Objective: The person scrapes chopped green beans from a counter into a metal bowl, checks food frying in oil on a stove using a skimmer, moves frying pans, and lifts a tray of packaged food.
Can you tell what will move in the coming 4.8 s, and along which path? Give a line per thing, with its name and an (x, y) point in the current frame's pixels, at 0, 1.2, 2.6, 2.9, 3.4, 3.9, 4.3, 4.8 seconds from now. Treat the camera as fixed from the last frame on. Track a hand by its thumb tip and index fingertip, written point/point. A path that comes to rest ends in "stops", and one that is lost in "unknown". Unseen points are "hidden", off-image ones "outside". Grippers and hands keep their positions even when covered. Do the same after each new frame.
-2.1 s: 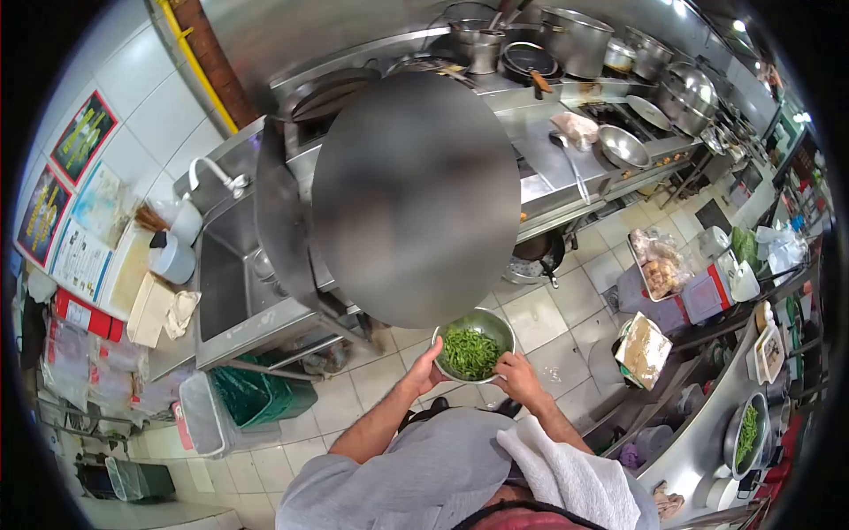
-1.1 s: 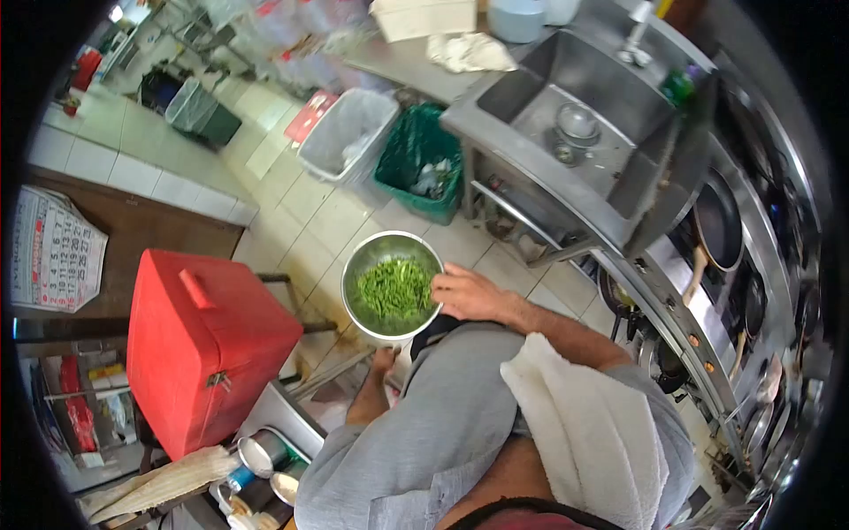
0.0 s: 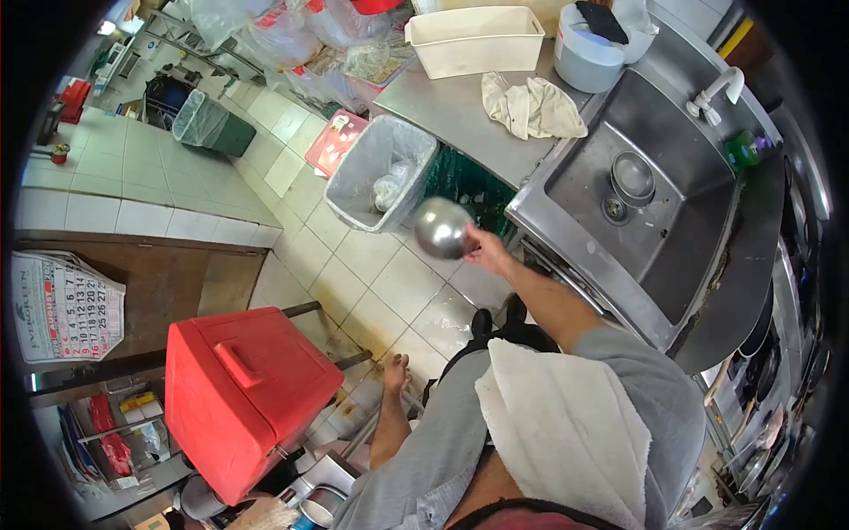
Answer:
small steel bowl: (443, 228) outside outside outside hidden hidden hidden hidden
left hand: (407, 357)/(403, 356) (528, 340)/(525, 331) (667, 462)/(665, 456) unknown
right hand: (469, 223)/(460, 238) outside outside unknown

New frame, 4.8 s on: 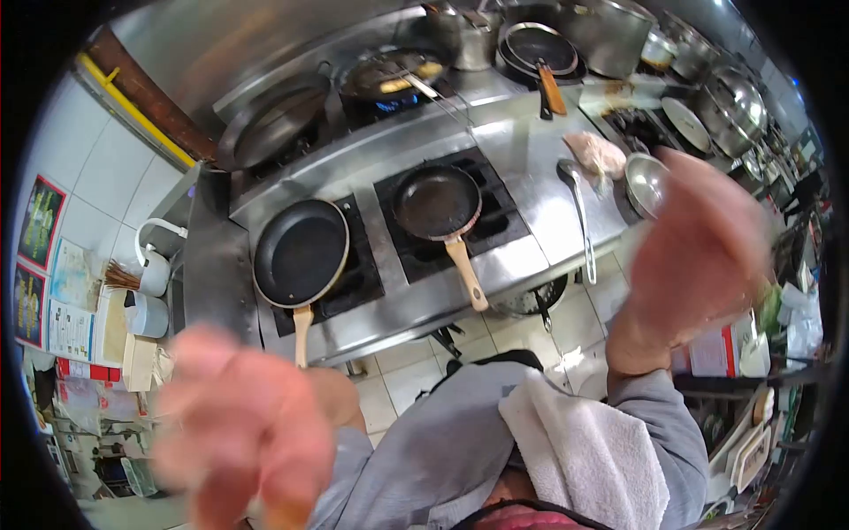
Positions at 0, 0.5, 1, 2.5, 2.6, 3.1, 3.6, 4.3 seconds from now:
fine mesh skimmer with metal handle: (389, 70) (389, 68) (387, 44) (399, 46) (398, 46) (402, 26) (408, 41) (381, 32)
golden piece of fried food: (394, 86) (394, 86) (394, 86) (399, 68) (398, 68) (382, 64) stops
golden piece of fried food: (428, 69) (428, 69) (428, 69) (428, 69) (428, 69) (428, 69) (417, 66) (404, 63)
left hand: (266, 499)/(211, 465) (409, 401)/(408, 405) (413, 387)/(413, 388) (421, 402)/(418, 404) (418, 399)/(416, 401) (418, 403)/(421, 406) (420, 402)/(418, 403) (417, 399)/(416, 401)
right hand: (657, 204)/(677, 183) (443, 122)/(436, 92) (470, 85)/(460, 71) (452, 87)/(449, 78) (449, 87)/(447, 78) (466, 78)/(461, 61) (469, 93)/(462, 81) (457, 91)/(451, 71)

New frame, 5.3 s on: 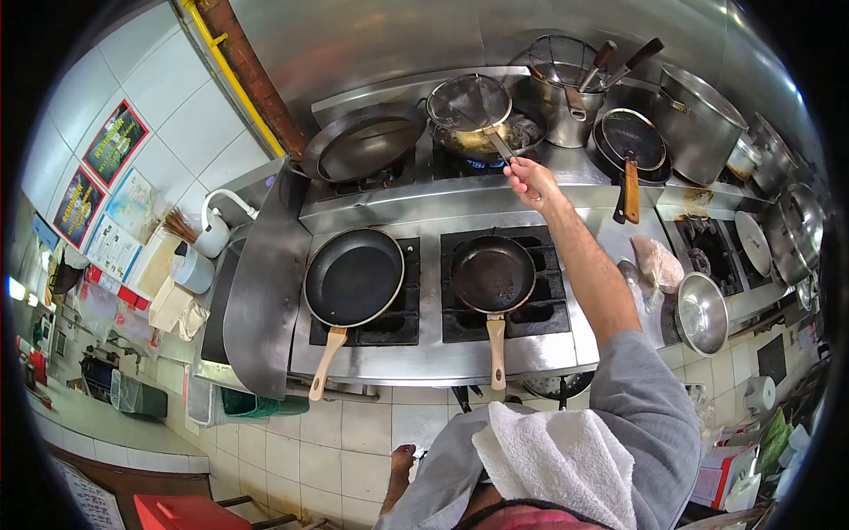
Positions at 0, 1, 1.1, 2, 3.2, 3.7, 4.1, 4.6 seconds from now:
fine mesh skimmer with metal handle: (470, 103) (484, 128) stops
small frying pan with pale wooden handle: (494, 274) (494, 274) (494, 274) (495, 278) (362, 273) (364, 264) stops
left hand: (416, 444)/(413, 445) (423, 430)/(424, 432) (417, 423)/(416, 426) (399, 430)/(402, 431) (334, 434)/(334, 433) (352, 451)/(352, 448) (381, 459)/(381, 452) (451, 439)/(450, 434)
right hand: (513, 165)/(509, 159) (528, 312)/(528, 316) (509, 358)/(511, 360) (486, 372)/(494, 369) (340, 350)/(342, 365) outside outside outside

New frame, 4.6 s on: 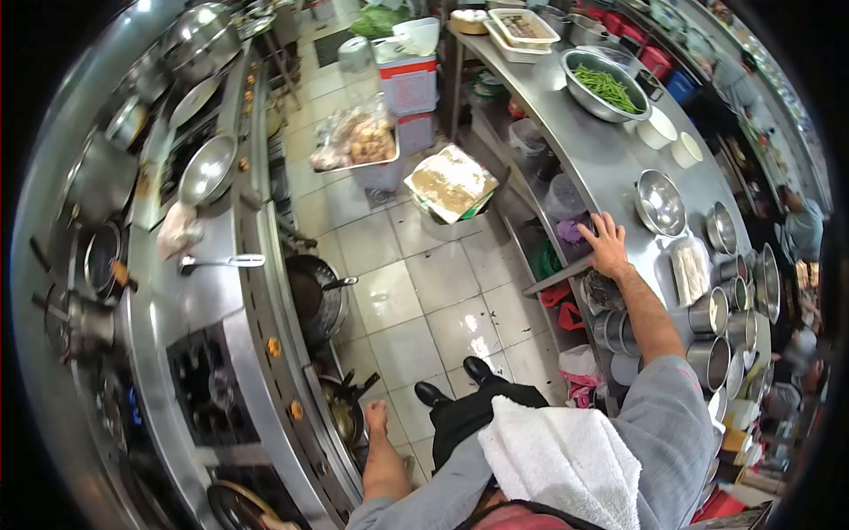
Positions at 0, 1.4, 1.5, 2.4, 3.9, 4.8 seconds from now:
black wok with black handle: (341, 413) (333, 401) (339, 409) (388, 296) (188, 402) (190, 394)
left hand: (384, 399)/(382, 400) (332, 380)/(335, 384) (348, 383)/(347, 385) (426, 395)/(409, 391) (233, 439)/(217, 452) unknown
right hand: (594, 255)/(584, 223) (592, 222)/(569, 200) (592, 221)/(571, 202) (594, 219)/(586, 208) (438, 261)/(426, 249) (234, 258)/(221, 260)

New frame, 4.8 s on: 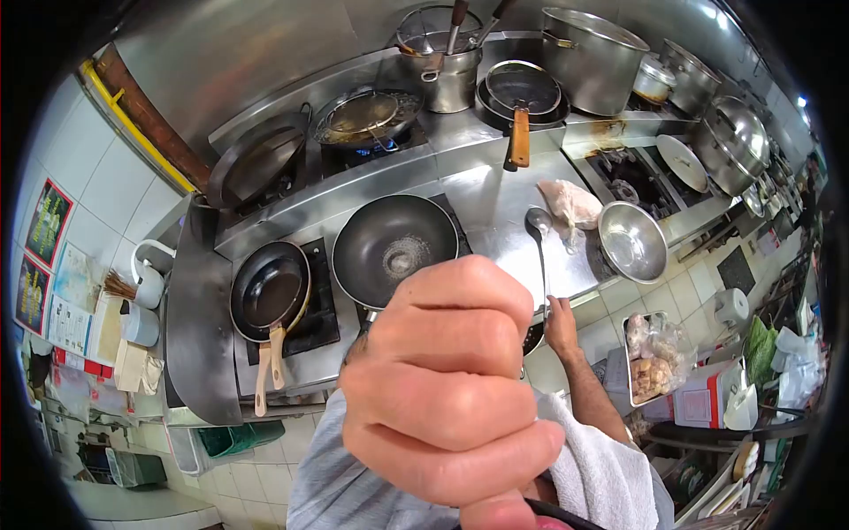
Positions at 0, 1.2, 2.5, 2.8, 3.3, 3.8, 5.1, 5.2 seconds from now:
wire spider strainer with wooden handle: (439, 30) (439, 30) outside (417, 8) (412, 14) (410, 24) (431, 35) (431, 35)
long steel ladle with dark handle: (491, 23) (491, 23) (480, 12) (474, 10) (487, 16) (484, 38) (621, 88) (648, 115)
left hand: outside/(551, 441) (436, 73)/(413, 63) (431, 47)/(432, 50) (423, 55)/(424, 56) (414, 62)/(415, 65) (420, 71)/(423, 73) (464, 103)/(451, 100) (499, 167)/(494, 163)
right hand: (553, 315)/(550, 298) (557, 183)/(552, 173) outside outside outside (499, 35)/(496, 39) (613, 139)/(631, 111) (626, 170)/(651, 143)

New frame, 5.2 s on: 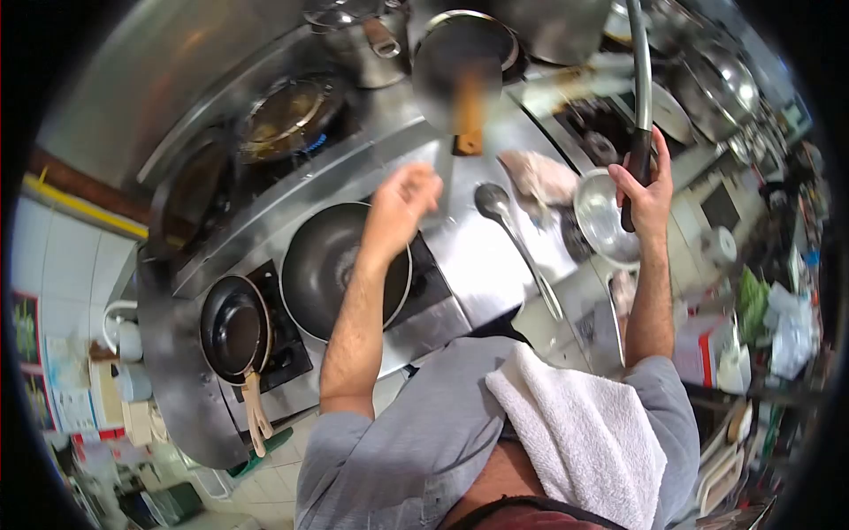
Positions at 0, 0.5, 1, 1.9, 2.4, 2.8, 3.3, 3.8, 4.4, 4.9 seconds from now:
black wok with black handle: (344, 272) (344, 272) (344, 272) (349, 286) (344, 286) (492, 216) (597, 100) (609, 58) (600, 117) (493, 241)
long steel ladle with dark handle: (642, 86) (725, 241) (777, 317) (789, 213) (722, 39) (680, 6) outside (718, 11) (810, 251) (741, 428)
left hand: (439, 183)/(433, 173) (558, 326)/(556, 291) (364, 349)/(334, 339) (440, 334)/(442, 340) (484, 387)/(481, 378) (626, 359)/(617, 346) (691, 224)/(689, 214) (690, 150)/(687, 148) (684, 253)/(681, 249) (590, 417)/(592, 407)
right hand: (614, 168)/(648, 128) (650, 324)/(679, 300) (700, 379)/(723, 359) (734, 260)/(736, 213) (705, 73)/(699, 57) (666, 23)/(668, 26) outside unknown

